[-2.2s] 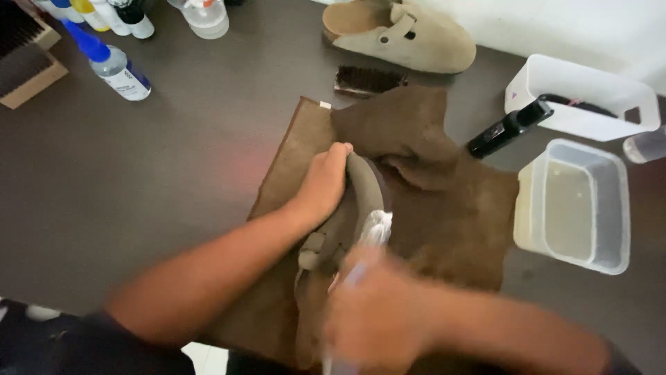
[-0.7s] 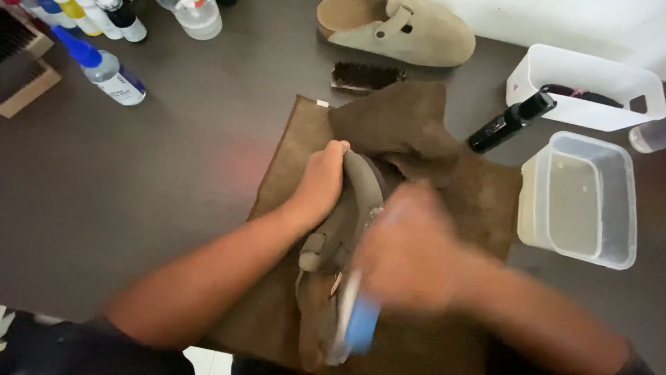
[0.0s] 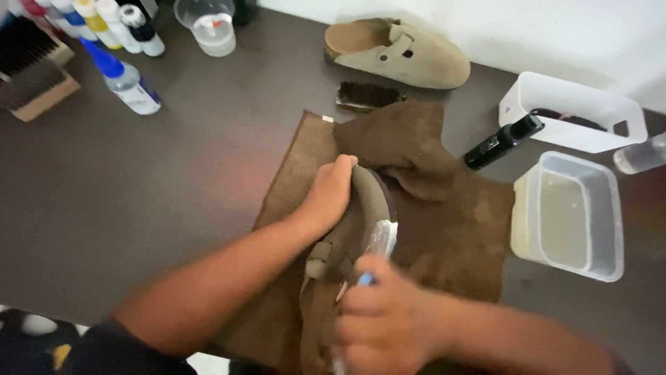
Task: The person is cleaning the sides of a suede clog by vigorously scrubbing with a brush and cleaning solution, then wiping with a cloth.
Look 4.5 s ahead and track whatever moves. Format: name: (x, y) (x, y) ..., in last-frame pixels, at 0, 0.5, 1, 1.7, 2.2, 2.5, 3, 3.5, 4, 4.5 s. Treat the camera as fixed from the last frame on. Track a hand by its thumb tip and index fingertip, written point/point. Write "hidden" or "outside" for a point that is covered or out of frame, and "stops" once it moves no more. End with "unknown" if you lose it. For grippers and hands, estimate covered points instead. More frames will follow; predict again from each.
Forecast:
blue and red scrub brush: (359, 292) (382, 264) (388, 230) (391, 222) (362, 285) (398, 220) (349, 332) (365, 318) (397, 211) (353, 304)
right hand: (347, 312)/(375, 328) (385, 227)/(410, 243) (400, 198)/(419, 216) (399, 190)/(402, 201) (376, 233)/(384, 233) (407, 186)/(419, 207) (358, 275)/(371, 288) (363, 274)/(382, 279) (411, 183)/(407, 192) (396, 252)/(412, 256)

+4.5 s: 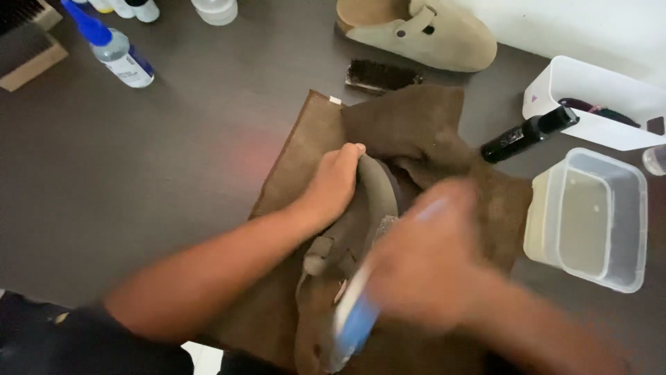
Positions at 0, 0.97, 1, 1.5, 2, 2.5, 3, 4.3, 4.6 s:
blue and red scrub brush: (359, 310) (390, 259) (410, 223) (358, 316) (356, 358) (412, 220) (353, 330) (374, 306) (353, 303)
right hand: (408, 257)/(424, 262) (424, 208)/(428, 224) (431, 202)/(429, 212) (387, 246)/(403, 268) (368, 309)/(371, 318) (433, 195)/(430, 206) (386, 256)/(398, 277) (393, 266)/(400, 276) (344, 321)/(366, 337)

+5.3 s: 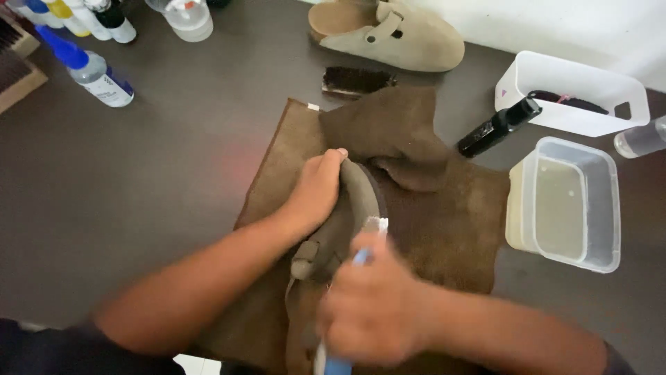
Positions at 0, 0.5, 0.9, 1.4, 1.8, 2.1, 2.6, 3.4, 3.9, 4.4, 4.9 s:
taupe suede clog: (329, 250) (329, 261) (330, 261) (315, 226) (310, 223) (307, 224) (308, 226) (303, 237) (312, 251) (302, 214) (306, 227)
blue and red scrub brush: (337, 356) (372, 272) (446, 241) (452, 219) (446, 213) (437, 218) (433, 225) stops
small dark brown wiping cloth: (389, 133) (389, 133) (389, 133) (389, 133) (389, 133) (389, 133) (373, 124) (302, 147) (305, 185) (292, 295) (317, 358)
left hand: (340, 150)/(332, 175) (342, 151)/(345, 172) (335, 146)/(338, 157) (310, 110)/(313, 123) (309, 108)/(319, 125) (301, 111)/(311, 130) (300, 111)/(317, 132) (303, 92)/(315, 102) (310, 113)/(324, 125) (290, 110)/(309, 135) (291, 111)/(308, 132)
right hand: (358, 283)/(367, 305) (384, 220)/(395, 236) (475, 191)/(475, 224) (465, 244)/(466, 243) (458, 240)/(461, 226) (446, 250)/(454, 237) (373, 175)/(375, 118) (349, 165)/(295, 121) (327, 197)/(295, 171) (319, 324)/(294, 300) outside/(321, 355)

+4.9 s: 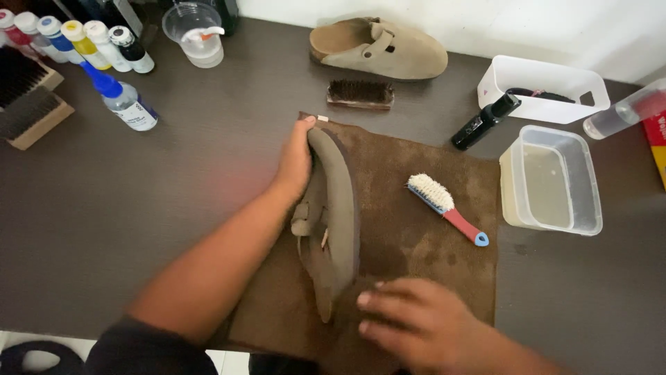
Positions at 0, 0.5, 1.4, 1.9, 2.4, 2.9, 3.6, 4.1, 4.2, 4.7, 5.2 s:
taupe suede clog: (330, 221) (328, 220) (323, 220) (327, 220) (318, 214) (327, 218) (325, 211) (330, 221) (330, 220) (329, 216) (331, 223)
small dark brown wiping cloth: (359, 328) (356, 159) (367, 301) (430, 195) (331, 252) (367, 302) (346, 269) (411, 320) (402, 235) (346, 284) (432, 309)
right hand: (393, 343)/(366, 321) (387, 184)/(347, 147) (375, 339)/(352, 322) (418, 224)/(452, 166) (348, 244)/(324, 234) (377, 351)/(354, 349) (337, 322)/(323, 317) (400, 291)/(371, 285) (398, 231)/(366, 218) (348, 322)/(323, 317) (417, 310)/(388, 277)

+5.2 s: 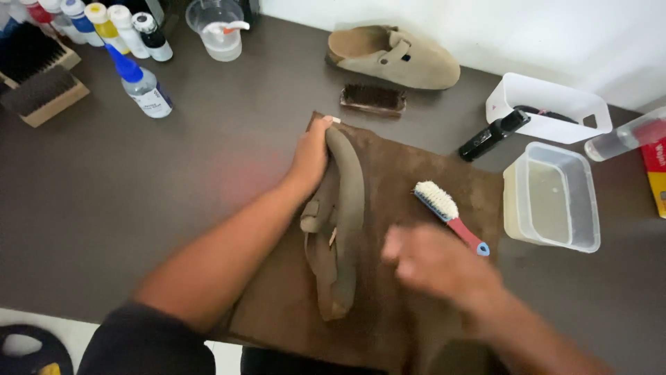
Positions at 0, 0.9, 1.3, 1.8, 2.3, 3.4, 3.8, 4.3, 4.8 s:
taupe suede clog: (336, 221) (338, 212) (337, 222) (335, 228) (330, 225) (325, 199) (331, 221) (353, 239) (354, 235)
blue and red scrub brush: (448, 215) (448, 215) (448, 215) (448, 215) (448, 215) (448, 215) (454, 205) (454, 207) (548, 194)
small dark brown wiping cloth: (437, 307) (369, 273) (360, 303) (440, 189) (390, 133) (397, 133) stops
left hand: (327, 119)/(338, 140) (334, 122)/(331, 146) (329, 123)/(334, 146) (328, 120)/(343, 132) (333, 118)/(345, 134) (325, 98)/(323, 110) (340, 115)/(338, 130) (372, 137)/(374, 153) (380, 134)/(386, 160)
right hand: (424, 307)/(397, 273) (370, 277)/(346, 266) (366, 336)/(345, 328) (445, 222)/(451, 152) (409, 153)/(421, 119) (455, 180)/(466, 186) (456, 224)/(464, 205) (456, 227)/(462, 212) (538, 221)/(541, 196)

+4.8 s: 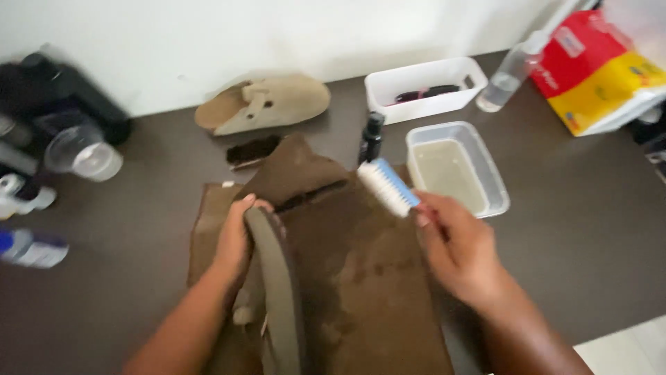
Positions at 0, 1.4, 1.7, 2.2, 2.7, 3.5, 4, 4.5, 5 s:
taupe suede clog: (268, 302) (271, 283) (271, 284) (273, 284) stops
blue and red scrub brush: (401, 199) (452, 170) (453, 171) (458, 165) (468, 153) (463, 152) stops
right hand: (423, 218)/(414, 194) (460, 178)/(458, 174) (460, 180)/(458, 174) (468, 174)/(464, 167) (475, 171)/(484, 179) (473, 172)/(478, 175) stops

